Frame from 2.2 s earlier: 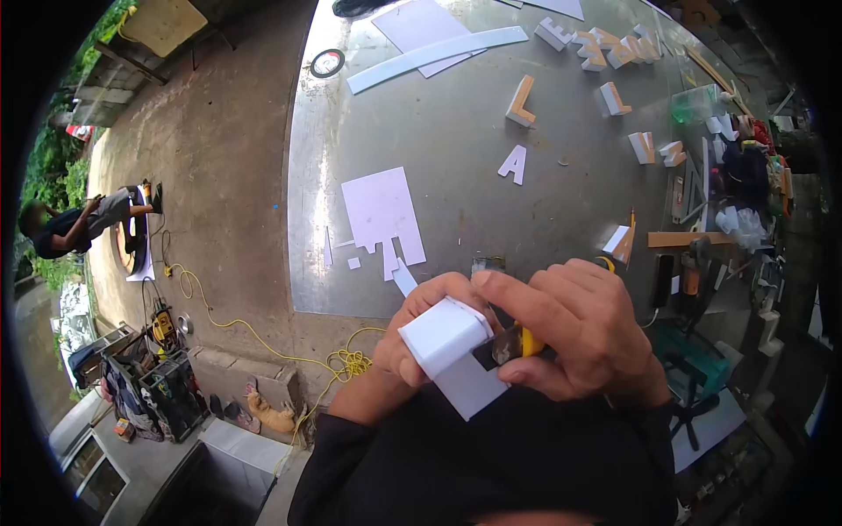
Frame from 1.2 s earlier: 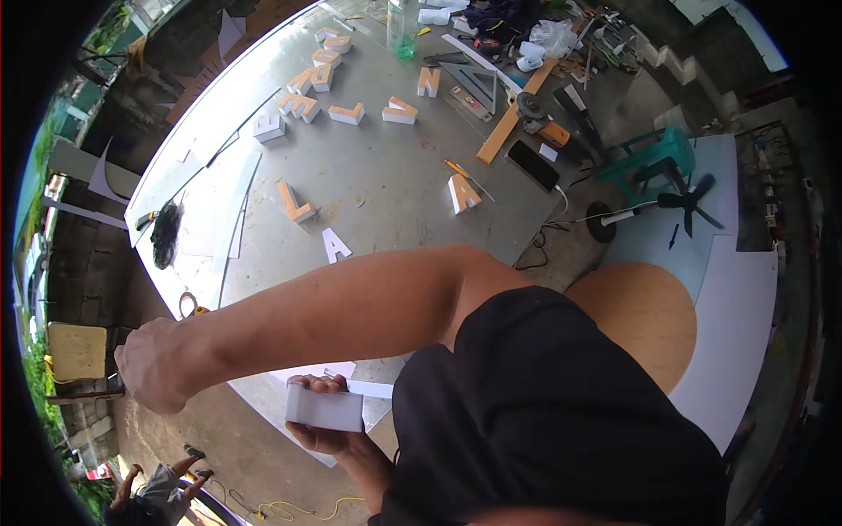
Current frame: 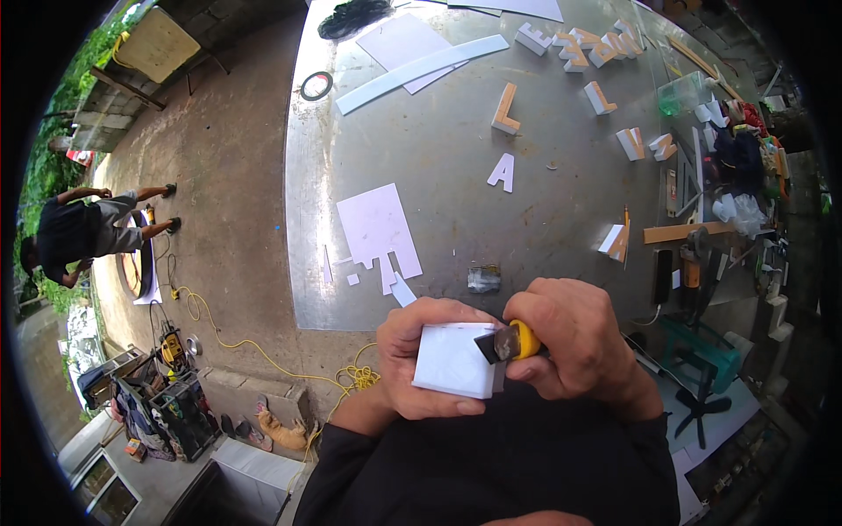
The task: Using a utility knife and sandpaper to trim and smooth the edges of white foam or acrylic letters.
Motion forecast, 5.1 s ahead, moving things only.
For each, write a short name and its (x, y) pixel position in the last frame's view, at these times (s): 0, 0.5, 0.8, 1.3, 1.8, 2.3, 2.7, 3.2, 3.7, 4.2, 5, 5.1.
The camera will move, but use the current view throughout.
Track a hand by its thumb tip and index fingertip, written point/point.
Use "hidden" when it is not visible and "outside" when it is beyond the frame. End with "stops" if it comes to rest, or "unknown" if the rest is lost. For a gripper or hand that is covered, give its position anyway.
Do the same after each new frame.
white L-shaped 3D letter: (455, 360) (455, 358) (453, 358) (463, 374) (459, 372) (464, 372) (465, 372) (453, 365) (454, 371) (444, 346) (431, 341) (432, 343)
yellow and black utility knife: (518, 341) (519, 329) (546, 319) (530, 349) (553, 264) (531, 350) (532, 348) (540, 343) (522, 342) (563, 288) (493, 321) (492, 323)
left hand: (475, 422)/(472, 312) (482, 408)/(475, 315) (484, 407)/(475, 312) (492, 410)/(490, 327) (486, 409)/(482, 325) (497, 400)/(488, 325) (497, 399)/(488, 328) (489, 392)/(473, 318) (490, 397)/(476, 326) (474, 394)/(468, 304) (457, 395)/(431, 294) (460, 396)/(435, 297)
right hand: (498, 377)/(516, 315) (499, 362)/(517, 309) (528, 341)/(542, 295) (511, 387)/(530, 328) (533, 282)/(555, 263) (512, 385)/(542, 336) (513, 379)/(545, 333) (520, 372)/(550, 328) (504, 381)/(531, 322) (510, 322)/(512, 283) (472, 362)/(495, 303) (471, 359)/(495, 304)

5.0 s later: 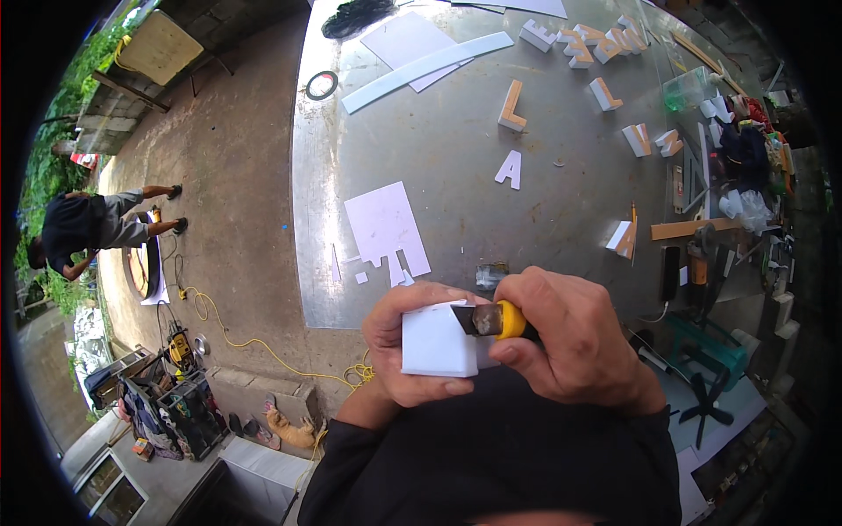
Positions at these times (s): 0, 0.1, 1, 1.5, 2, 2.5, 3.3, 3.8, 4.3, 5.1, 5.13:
white L-shaped 3D letter: (442, 339) (442, 341) (439, 346) (445, 358) (433, 345) (437, 346) (455, 326) (466, 337) (474, 345) (485, 340) (484, 340)
yellow and black utility knife: (504, 320) (503, 322) (535, 299) (507, 336) (542, 290) (537, 324) (548, 273) (559, 307) (559, 305) (566, 303) (567, 302)
left hand: (467, 394)/(441, 293) (471, 394)/(446, 295) (466, 399)/(445, 300) (475, 403)/(457, 312) (460, 397)/(442, 297) (392, 388)/(435, 284) (430, 297)/(481, 273) (478, 320)/(500, 301) (493, 328)/(508, 305) (506, 329)/(516, 308) (505, 329)/(515, 308)
right hand: (483, 360)/(505, 301) (482, 358)/(506, 303) (514, 313)/(536, 282) (492, 372)/(511, 317) (526, 311)/(542, 274) (519, 373)/(524, 295) (554, 298)/(534, 261) (544, 339)/(576, 294) (540, 332)/(586, 297) (546, 329)/(594, 295) (548, 327)/(595, 294)

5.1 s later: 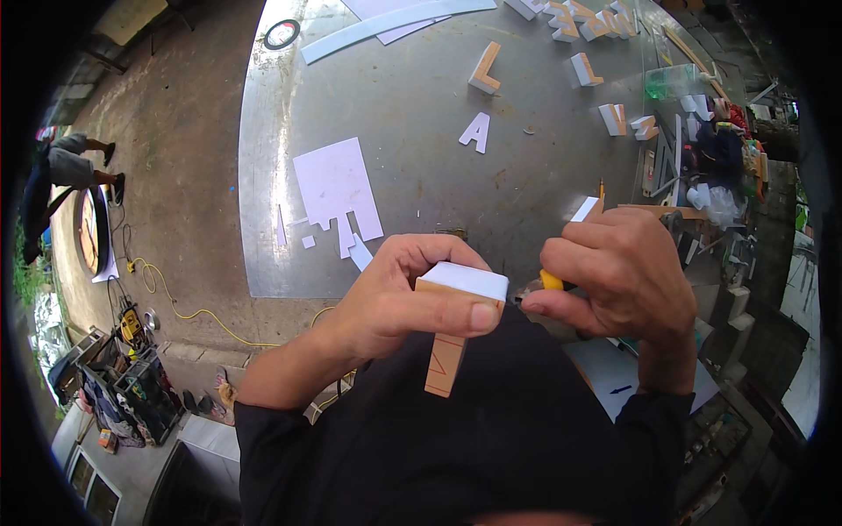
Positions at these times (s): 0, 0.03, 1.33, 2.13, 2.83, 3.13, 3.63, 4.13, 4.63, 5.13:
white L-shaped 3D letter: (457, 322) (456, 322) (437, 327) (410, 314) (440, 340) (440, 338) (432, 348) (429, 344) stops
yellow and black utility knife: (549, 281) (549, 280) (541, 282) (576, 219) (560, 270) (560, 251) (514, 328) (512, 318) (497, 332) (499, 330)
left hand: (486, 311)/(491, 285) (485, 312)/(490, 284) (455, 330)/(479, 287) (393, 314)/(445, 255) (414, 330)/(479, 276) (413, 325)/(479, 273) (358, 370)/(468, 277) (345, 379)/(460, 276) (337, 385)/(455, 278) (342, 385)/(452, 275)
right hand: (526, 309)/(579, 274) (527, 307)/(579, 273) (518, 317)/(565, 276) (563, 230)/(588, 223) (488, 319)/(480, 272) (509, 309)/(485, 261) (494, 374)/(474, 258) (489, 366)/(477, 272) (478, 367)/(464, 274) (478, 364)/(463, 270)

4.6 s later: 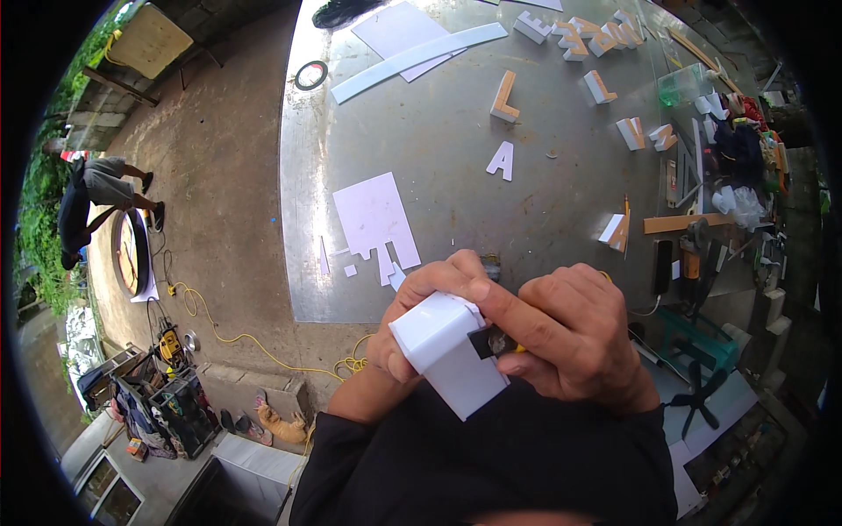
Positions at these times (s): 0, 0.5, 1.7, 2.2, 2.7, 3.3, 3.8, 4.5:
yellow and black utility knife: (510, 341) (512, 339) (509, 335) (509, 332) (504, 316) (515, 340) (520, 342) (520, 334)
left hand: (373, 386)/(475, 296) (377, 387)/(472, 294) (385, 388)/(466, 292) (386, 392)/(467, 288) (391, 370)/(464, 277) (389, 379)/(471, 299) (390, 385)/(475, 315) (390, 383)/(474, 309)
right hand: (494, 371)/(481, 291) (494, 368)/(480, 288) (492, 367)/(480, 282) (487, 359)/(472, 287) (488, 342)/(478, 274) (496, 371)/(488, 280) (503, 370)/(492, 285) (504, 358)/(489, 280)

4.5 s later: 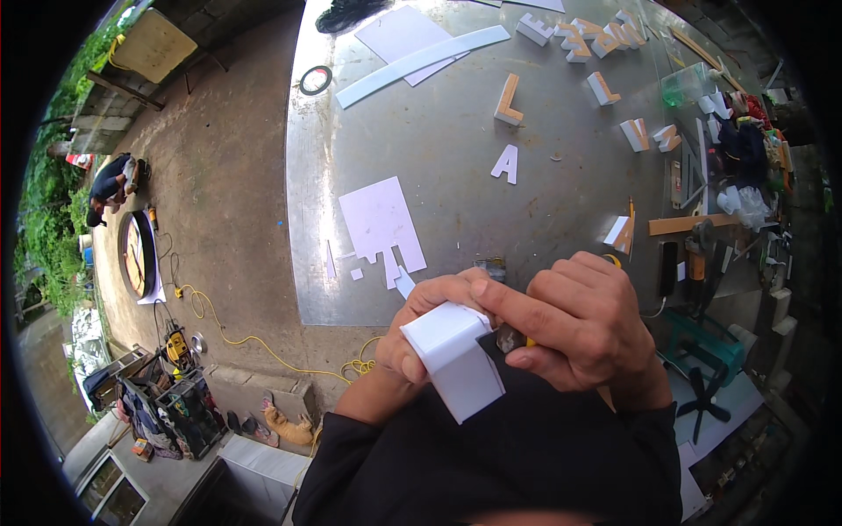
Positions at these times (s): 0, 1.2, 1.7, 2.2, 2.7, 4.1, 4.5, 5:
yellow and black utility knife: (521, 338) (517, 340) (518, 338) (514, 339) (516, 331) (506, 322) (505, 319) (539, 283)
left hand: (393, 386)/(476, 313) (390, 397)/(473, 306) (387, 395)/(475, 309) (391, 393)/(480, 310) (394, 385)/(480, 306) (397, 369)/(474, 291) (400, 363)/(472, 286) (393, 357)/(474, 290)
right hand: (505, 362)/(490, 286) (502, 363)/(474, 300) (502, 361)/(475, 299) (504, 359)/(480, 308) (503, 355)/(481, 294) (497, 343)/(467, 292) (496, 340)/(467, 288) (523, 322)/(536, 183)

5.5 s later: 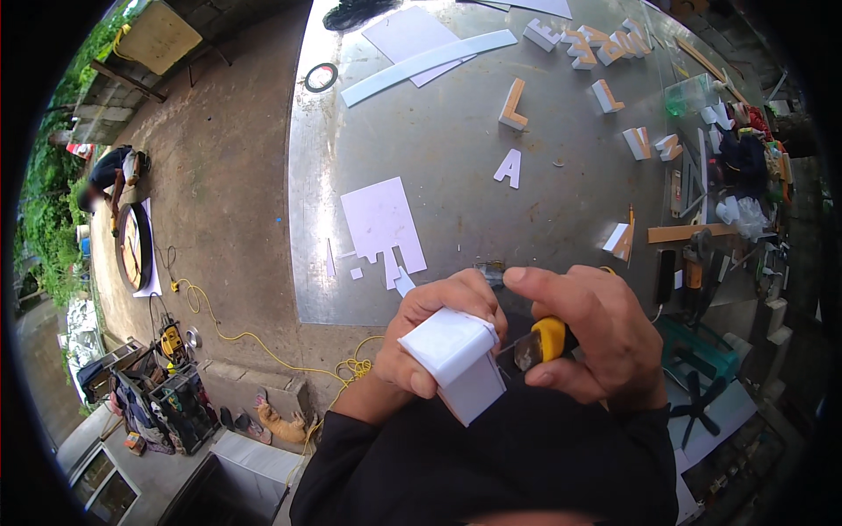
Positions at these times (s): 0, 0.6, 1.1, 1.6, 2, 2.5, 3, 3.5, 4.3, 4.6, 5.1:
white L-shaped 3D letter: (455, 362) (456, 364) (457, 365) (458, 366) (458, 361) (456, 332) (447, 317) (427, 317) (419, 318) (417, 316) (427, 321)
yellow and black utility knife: (543, 341) (523, 351) (518, 354) (513, 354) (573, 278) (550, 290) (512, 371) (492, 380) (483, 380) (481, 377) (516, 343)
left hand: (401, 401)/(485, 320) (411, 407)/(488, 321) (421, 413)/(489, 324) (418, 415)/(485, 323) (407, 415)/(489, 322) (460, 397)/(459, 280) (453, 358)/(432, 342) (439, 361)/(432, 366) (443, 363)/(429, 365) (439, 363)/(425, 364) (438, 353)/(428, 357)
right hand: (526, 383)/(523, 278) (514, 381)/(487, 317) (514, 380)/(483, 319) (511, 372)/(480, 319) (562, 315)/(549, 232) (544, 314)/(540, 249) (494, 408)/(487, 307) (480, 414)/(452, 334) (473, 408)/(446, 342) (471, 402)/(442, 344) (488, 379)/(477, 288)

